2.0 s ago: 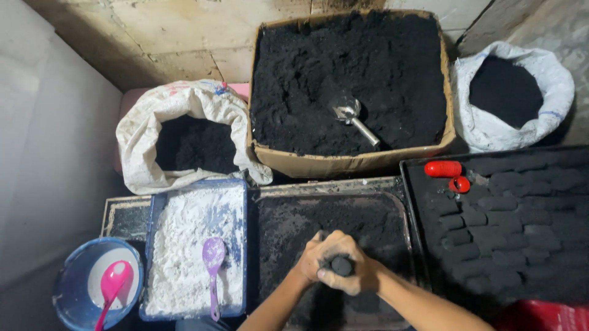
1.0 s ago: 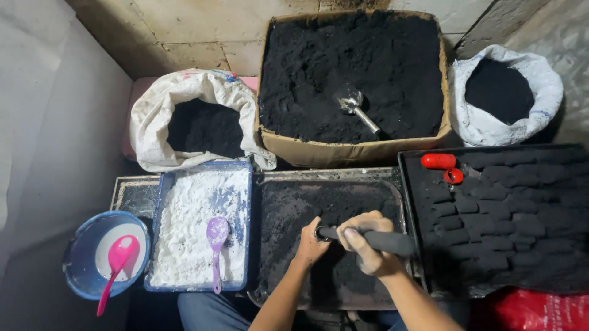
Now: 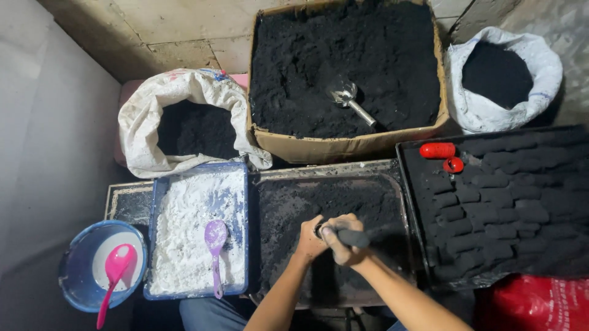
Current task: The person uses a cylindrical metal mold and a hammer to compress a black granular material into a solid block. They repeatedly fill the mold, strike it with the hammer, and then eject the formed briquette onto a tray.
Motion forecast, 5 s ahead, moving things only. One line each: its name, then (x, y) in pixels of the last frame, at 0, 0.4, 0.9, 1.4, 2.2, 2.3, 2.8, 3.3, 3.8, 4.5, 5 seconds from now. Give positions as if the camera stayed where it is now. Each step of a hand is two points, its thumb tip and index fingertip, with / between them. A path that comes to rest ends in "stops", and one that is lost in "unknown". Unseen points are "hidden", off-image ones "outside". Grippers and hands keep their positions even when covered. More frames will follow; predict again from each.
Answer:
long black tamping rod: (341, 235) (354, 227) (326, 218) (338, 235) (322, 243) (331, 236) (340, 228) (335, 244) (338, 223) (352, 218) (335, 232)
left hand: (335, 233)/(321, 232) (334, 227)/(324, 230) (332, 226)/(324, 227) (331, 227)/(317, 232) (323, 228)/(321, 228) (330, 230)/(321, 232) (333, 229)/(316, 231) (332, 222)/(318, 235) (330, 228)/(318, 232) (331, 228)/(323, 231) (324, 223)/(315, 232)
right hand: (324, 214)/(328, 228) (337, 215)/(342, 241) (305, 215)/(318, 234) (321, 230)/(331, 241) (300, 236)/(309, 249) (312, 231)/(315, 239) (324, 220)/(335, 237) (319, 238)/(322, 246) (323, 215)/(331, 232) (342, 211)/(344, 205) (317, 226)/(327, 233)

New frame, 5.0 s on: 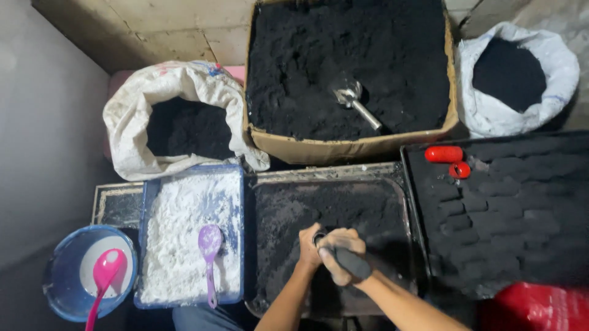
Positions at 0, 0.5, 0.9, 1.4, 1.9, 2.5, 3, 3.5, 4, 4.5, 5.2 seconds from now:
long black tamping rod: (340, 255) (426, 261) (373, 255) (385, 259) (361, 246) (340, 259) (357, 253) (337, 245) (336, 259) (337, 240) (342, 259)
left hand: (326, 233)/(315, 242) (333, 232)/(320, 242) (333, 232)/(319, 241) (334, 233)/(320, 242) (331, 236)/(318, 242) (331, 232)/(320, 242) (337, 243)/(320, 241) (322, 234)/(316, 241) (325, 232)/(319, 243) (339, 243)/(324, 242) (328, 236)/(316, 241)
right hand: (320, 247)/(331, 255) (415, 247)/(425, 260) (355, 239)/(370, 261) (378, 248)/(382, 262) (346, 234)/(347, 250) (322, 254)/(322, 262) (335, 252)/(341, 266) (315, 246)/(336, 254) (315, 254)/(329, 265) (315, 235)/(330, 255) (323, 247)/(322, 255)

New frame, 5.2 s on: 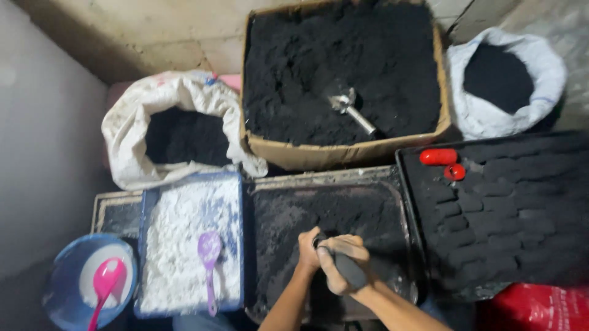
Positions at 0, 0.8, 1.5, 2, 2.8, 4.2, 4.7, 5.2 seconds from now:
cylindrical metal mold: (319, 241) (319, 243) (321, 242) (320, 244) (320, 243) (326, 251) (313, 239) (316, 250)
long black tamping rod: (340, 260) (345, 249) (353, 237) (342, 264) (349, 267) (379, 302) (357, 309) (356, 321)
left hand: (327, 240)/(316, 245) (330, 246)/(316, 246) (332, 244)/(319, 244) (328, 244)/(319, 246) (331, 237)/(321, 245) (327, 240)/(330, 247) (314, 235)/(313, 234) (318, 247)/(316, 244)
right hand: (321, 249)/(320, 257) (327, 235)/(333, 253) (334, 224)/(347, 247) (321, 252)/(335, 268) (327, 258)/(332, 267) (392, 309)/(384, 285) (365, 321)/(362, 305) outside/(362, 321)

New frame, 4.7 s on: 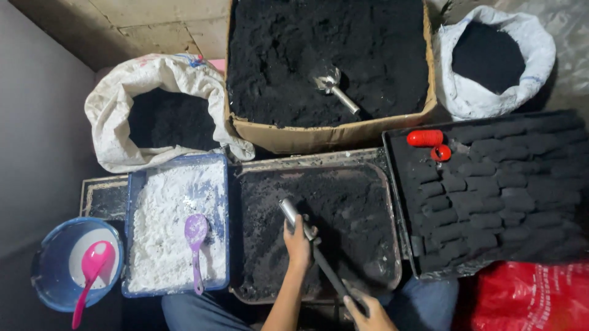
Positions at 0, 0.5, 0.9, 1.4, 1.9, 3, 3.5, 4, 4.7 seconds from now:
cylindrical metal mold: (296, 220) (300, 231) (299, 232) (300, 230) (299, 230) (300, 234) (310, 242) (266, 240) (258, 242)
long black tamping rod: (339, 287) (338, 298) (337, 298) (338, 298) (337, 296) (333, 290) (333, 285) (364, 298) (317, 173)
left hand: (297, 216)/(297, 215) (301, 227)/(300, 225) (299, 227)/(303, 227) (300, 226)/(296, 223) (298, 226)/(299, 223) (302, 230)/(304, 231) (308, 238)/(312, 239) (268, 237)/(259, 241) (267, 253)/(247, 238)
right hand: (346, 298)/(344, 284) (345, 309)/(344, 298) (345, 308)/(343, 295) (345, 308)/(344, 296) (345, 309)/(344, 296) (338, 300)/(340, 293) (337, 297)/(336, 286) (382, 311)/(382, 304) (331, 179)/(331, 166)

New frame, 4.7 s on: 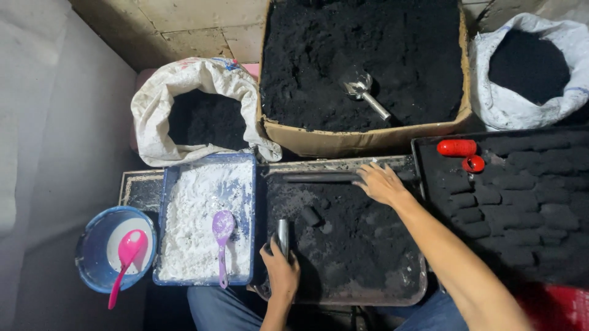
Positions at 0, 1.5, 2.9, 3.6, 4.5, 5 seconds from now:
black cylindrical briquette: (310, 216) (464, 227) (515, 222) hidden hidden hidden
left hand: (291, 252)/(272, 236) (355, 246)/(346, 218) (391, 260)/(383, 238) (331, 250)/(325, 232) (327, 213)/(311, 195) (347, 212)/(339, 194)
right hand: (357, 184)/(357, 171) (450, 235)/(458, 214) (513, 249)/(495, 231) (490, 243)/(485, 226) (369, 207)/(389, 188) (353, 213)/(358, 195)

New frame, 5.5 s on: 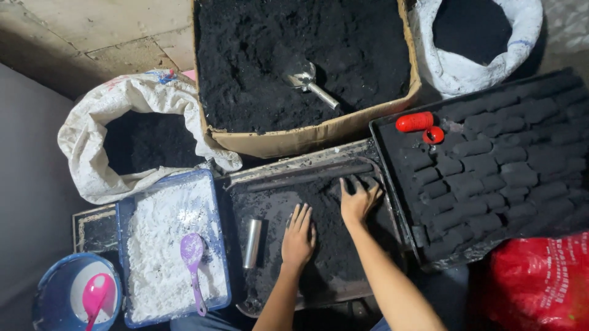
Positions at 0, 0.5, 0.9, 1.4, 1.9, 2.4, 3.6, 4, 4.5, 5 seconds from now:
left hand: (312, 227)/(311, 208) (311, 226)/(311, 209) (310, 226)/(310, 209) (311, 222)/(308, 204) (310, 221)/(308, 204) (310, 221)/(307, 204) (310, 222)/(307, 206) (309, 221)/(307, 205) (307, 226)/(301, 201) (328, 209)/(321, 194)
right hand: (342, 181)/(352, 179) (337, 203)/(340, 204) (331, 218)/(332, 222) (348, 209)/(355, 199) (348, 200)/(366, 180) (346, 208)/(362, 186) (351, 221)/(361, 204) (346, 210)/(363, 192) (314, 266)/(308, 215) (331, 225)/(330, 205)

